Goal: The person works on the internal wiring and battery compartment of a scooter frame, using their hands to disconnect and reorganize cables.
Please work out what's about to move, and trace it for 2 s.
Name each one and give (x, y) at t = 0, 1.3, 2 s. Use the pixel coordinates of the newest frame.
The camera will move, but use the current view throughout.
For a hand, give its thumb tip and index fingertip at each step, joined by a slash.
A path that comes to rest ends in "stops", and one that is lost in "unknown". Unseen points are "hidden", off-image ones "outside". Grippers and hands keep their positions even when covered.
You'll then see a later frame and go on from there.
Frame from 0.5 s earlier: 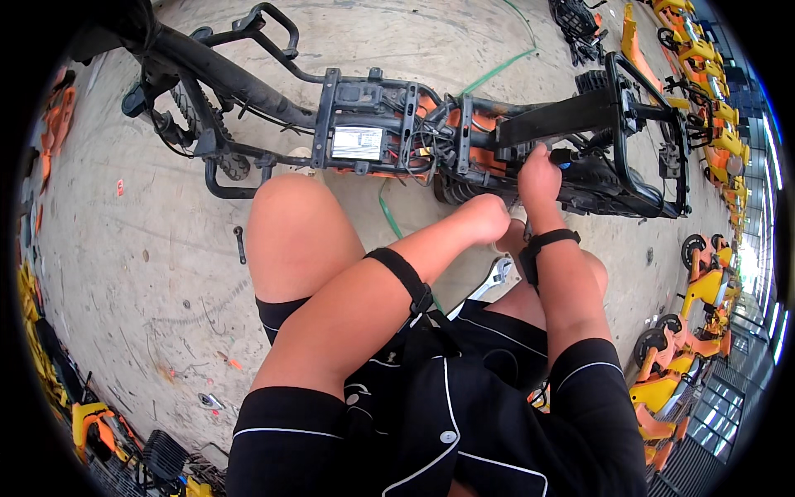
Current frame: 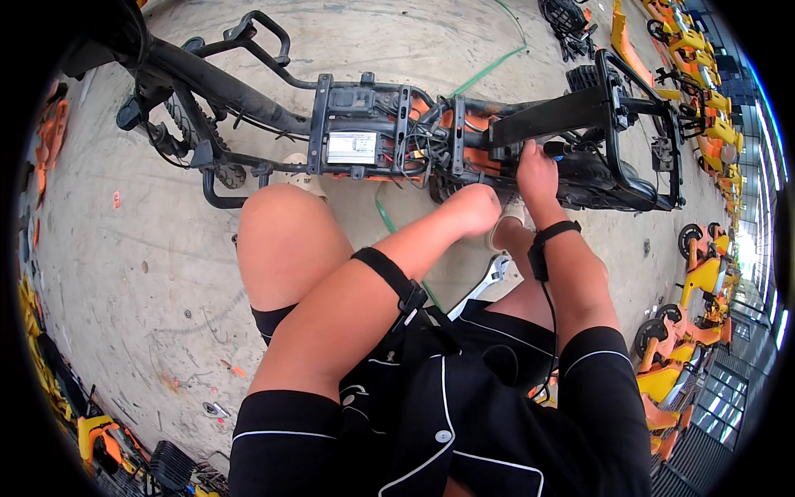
thin metal hand tool: hidden (500, 201) (484, 130)
left hand: (497, 206)/(493, 209) (500, 218)/(481, 210) (494, 138)/(486, 164)
right hand: (529, 154)/(530, 150) (505, 154)/(496, 160) (534, 142)/(527, 148)

